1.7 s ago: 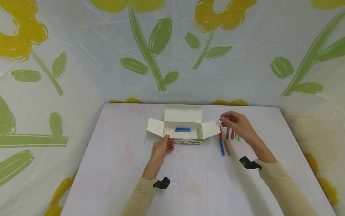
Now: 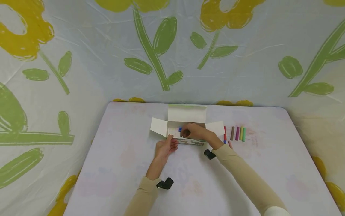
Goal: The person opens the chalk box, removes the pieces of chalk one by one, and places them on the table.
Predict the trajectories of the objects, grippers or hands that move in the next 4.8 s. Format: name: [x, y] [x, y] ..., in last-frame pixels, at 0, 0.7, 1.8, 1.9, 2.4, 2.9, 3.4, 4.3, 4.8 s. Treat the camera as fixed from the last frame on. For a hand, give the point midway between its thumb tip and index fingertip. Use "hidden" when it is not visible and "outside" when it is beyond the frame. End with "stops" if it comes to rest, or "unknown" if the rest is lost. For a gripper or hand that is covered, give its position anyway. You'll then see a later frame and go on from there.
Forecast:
green chalk stick: hidden hidden [183, 128] [185, 126] [201, 122] [219, 120] [234, 126] [239, 147] [238, 148]
right hand: [189, 137] [185, 137] [190, 130] [193, 128] [207, 124] [225, 121] [240, 126] [245, 147] [244, 144]

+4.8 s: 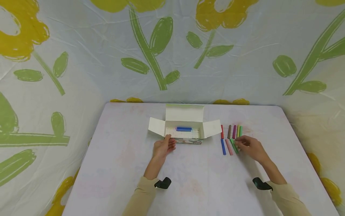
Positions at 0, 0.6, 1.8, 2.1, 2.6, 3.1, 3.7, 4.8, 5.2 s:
light blue chalk stick: [183, 130] [183, 130] [183, 130] [183, 130] [183, 130] [181, 130] [181, 134] [195, 127] [206, 124]
right hand: [241, 142] [238, 126] [201, 121] [192, 126] [188, 131] [188, 132] [188, 136] [201, 127] [211, 123]

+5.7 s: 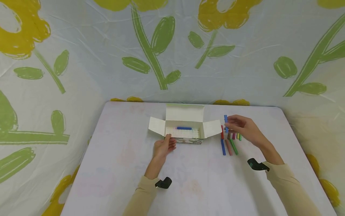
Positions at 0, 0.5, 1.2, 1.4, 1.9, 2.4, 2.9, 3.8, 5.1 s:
light blue chalk stick: [226, 124] [239, 135] [239, 146] stops
right hand: [232, 123] [245, 134] [244, 145] [245, 143] [243, 129] [229, 119] [210, 118] [190, 129] [190, 130]

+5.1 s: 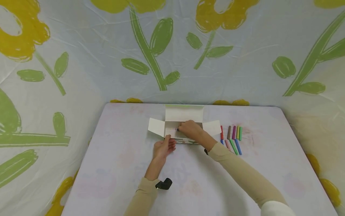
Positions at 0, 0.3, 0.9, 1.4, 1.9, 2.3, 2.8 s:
dark blue chalk stick: [182, 130] [186, 129] [198, 124] [214, 119] [230, 125] [242, 135] [244, 145]
right hand: [189, 131] [193, 131] [202, 124] [220, 120] [237, 125] [248, 134] [250, 144]

